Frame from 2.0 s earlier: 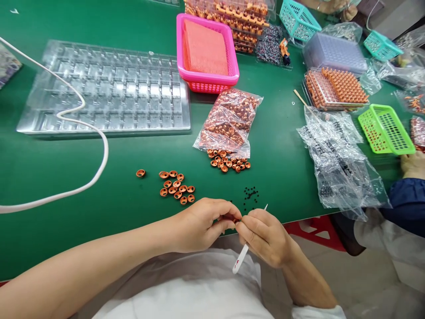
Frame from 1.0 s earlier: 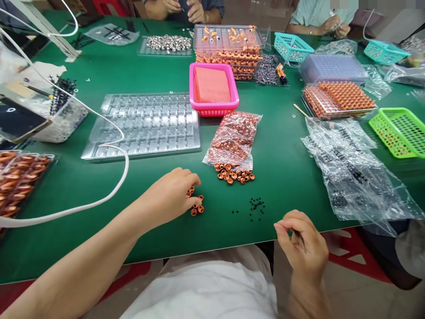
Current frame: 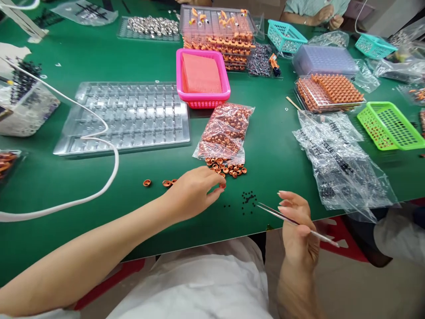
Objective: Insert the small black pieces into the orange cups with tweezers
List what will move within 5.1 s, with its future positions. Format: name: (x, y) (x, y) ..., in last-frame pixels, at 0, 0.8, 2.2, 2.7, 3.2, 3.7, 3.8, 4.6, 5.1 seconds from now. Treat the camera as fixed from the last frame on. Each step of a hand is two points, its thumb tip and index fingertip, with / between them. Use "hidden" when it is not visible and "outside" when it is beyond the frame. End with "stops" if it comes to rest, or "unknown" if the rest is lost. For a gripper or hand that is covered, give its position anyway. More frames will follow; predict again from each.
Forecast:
metal tweezers: (297, 224) (290, 226) (285, 225) (284, 226) (281, 231) (277, 236) (277, 237) (273, 238) (281, 230)
orange cup: (222, 185) (224, 201) stops
left hand: (220, 187)/(223, 188) (222, 201)/(225, 203) stops
right hand: (301, 225)/(277, 212) (278, 224)/(277, 219) (273, 223)/(271, 218) (271, 223)/(270, 218) (268, 226)/(266, 221) (265, 229)/(264, 223) (265, 229)/(263, 223) (266, 231)/(256, 225) (266, 224)/(263, 221)

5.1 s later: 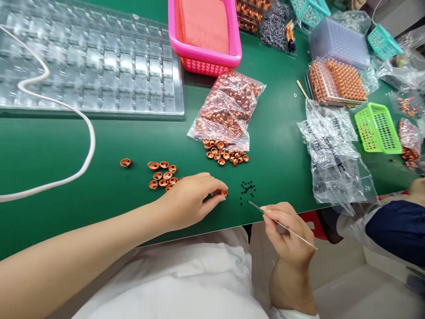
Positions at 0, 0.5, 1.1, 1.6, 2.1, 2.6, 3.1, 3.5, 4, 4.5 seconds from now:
metal tweezers: (283, 225) (266, 226) (260, 228) (260, 229) (262, 230) (262, 229) (285, 243) (253, 242) (249, 238) (246, 240)
orange cup: (224, 192) (226, 198) (225, 199) (225, 198) (225, 199) (225, 199) (228, 201) (231, 212) (231, 217) (232, 217)
small black piece: (249, 202) (228, 199) (227, 200) (226, 198) (227, 199) (227, 200) hidden hidden hidden hidden
left hand: (220, 194)/(224, 195) (225, 200)/(229, 200) (224, 201)/(228, 199) (224, 201)/(228, 200) (225, 201)/(229, 201) (225, 201)/(229, 200) (227, 202)/(231, 203) (230, 211)/(235, 214) (231, 217)/(234, 220) (232, 218)/(235, 220)
right hand: (265, 217)/(266, 215) (247, 216)/(248, 214) (244, 217)/(239, 215) (244, 217)/(240, 216) (246, 217)/(242, 216) (245, 217)/(242, 216) (265, 221)/(256, 211) (242, 223)/(234, 220) (239, 223)/(229, 222) (239, 228)/(229, 226)

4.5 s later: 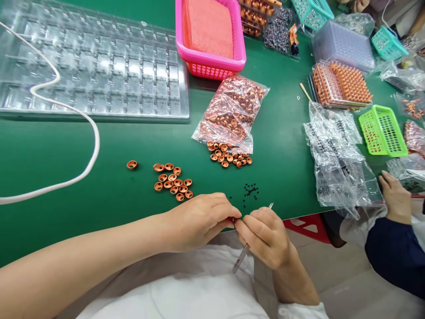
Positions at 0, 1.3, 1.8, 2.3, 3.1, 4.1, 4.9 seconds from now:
metal tweezers: (250, 243) (261, 246) (249, 242) (247, 242) (276, 239) (272, 234) (280, 233)
orange cup: (236, 220) (237, 216) (236, 218) (236, 216) (237, 215) (179, 172) hidden
left hand: (236, 220)/(239, 223) (235, 218)/(240, 218) (233, 218)/(239, 219) (233, 217)/(239, 222) (238, 219)/(239, 215) (183, 175)/(183, 174) (222, 165)/(222, 164)
right hand: (243, 230)/(233, 228) (244, 221)/(242, 221) (241, 228)/(232, 222) (237, 229)/(227, 225) (253, 219)/(254, 218) (255, 218)/(255, 219) (264, 222)/(266, 222)

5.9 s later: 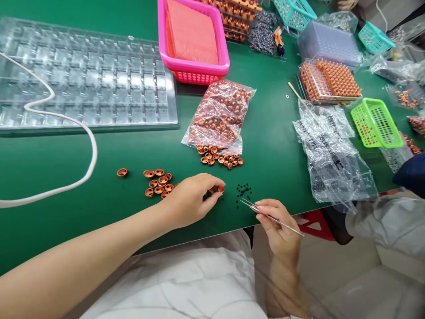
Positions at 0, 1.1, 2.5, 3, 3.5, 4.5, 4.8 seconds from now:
metal tweezers: (272, 218) (267, 216) (259, 220) (258, 226) (265, 235) (244, 247) (243, 246)
orange cup: (220, 188) (220, 190) (223, 199) (224, 199) (227, 205) (231, 220) (232, 220)
small black piece: (237, 201) (235, 201) (225, 200) (225, 199) hidden hidden hidden
left hand: (219, 191)/(223, 190) (218, 192)/(222, 192) (222, 201)/(226, 200) (223, 202)/(226, 200) (227, 205)/(232, 206) (232, 218)/(235, 222) (231, 218)/(235, 223)
right hand: (259, 215)/(259, 210) (254, 212)/(251, 206) (243, 214)/(240, 209) (242, 218)/(237, 213) (252, 219)/(242, 212) (243, 231)/(229, 231) (243, 233)/(230, 228)

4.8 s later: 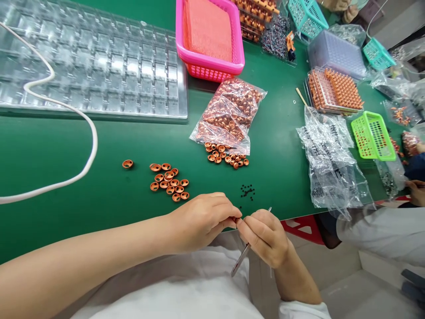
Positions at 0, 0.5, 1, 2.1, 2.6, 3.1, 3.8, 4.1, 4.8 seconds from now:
metal tweezers: (248, 246) (247, 245) (243, 240) (289, 224) (296, 228) (295, 227) (285, 216) (278, 214) (273, 214)
orange cup: (237, 220) (236, 220) (236, 218) (189, 179) hidden hidden hidden hidden (189, 178)
orange cup: hidden hidden hidden hidden (210, 158) (209, 156) (217, 178) (221, 190) (223, 190)
left hand: (238, 218)/(241, 223) (236, 218)/(240, 223) (236, 216)/(239, 222) (190, 181)/(187, 183) (207, 162)/(205, 156) (209, 160)/(208, 160) (214, 182)/(214, 183) (221, 193)/(223, 191) (223, 193)/(224, 191)
right hand: (248, 233)/(234, 228) (245, 233)/(232, 230) (238, 226)/(230, 226) (280, 217)/(269, 212) (290, 223)/(276, 212) (296, 227)/(277, 209) (268, 212)/(267, 208) (262, 212)/(263, 208) (259, 210)/(260, 206)

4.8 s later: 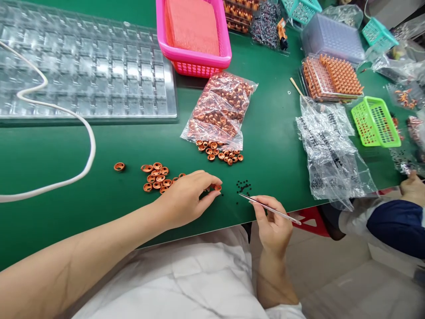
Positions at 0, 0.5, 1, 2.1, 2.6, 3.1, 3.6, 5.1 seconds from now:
metal tweezers: (270, 208) (268, 208) (270, 211) (256, 212) (249, 222) (256, 221) (245, 236) (240, 244)
orange cup: (217, 187) (217, 188) (218, 189) (218, 191) (218, 191) (219, 191) (223, 203) (226, 216)
small black piece: (238, 192) (238, 193) (237, 192) (217, 191) (216, 191) hidden hidden hidden
left hand: (217, 190)/(219, 188) (217, 190)/(218, 189) (218, 191)/(221, 189) (219, 195)/(222, 192) (219, 195)/(221, 192) (220, 194)/(222, 193) (224, 205)/(229, 203) (225, 214)/(229, 220)
right hand: (256, 205)/(256, 200) (253, 204)/(254, 200) (253, 205)/(254, 202) (237, 205)/(237, 201) (231, 210)/(230, 206) (239, 211)/(240, 205) (235, 212)/(227, 207) (235, 228)/(223, 223)

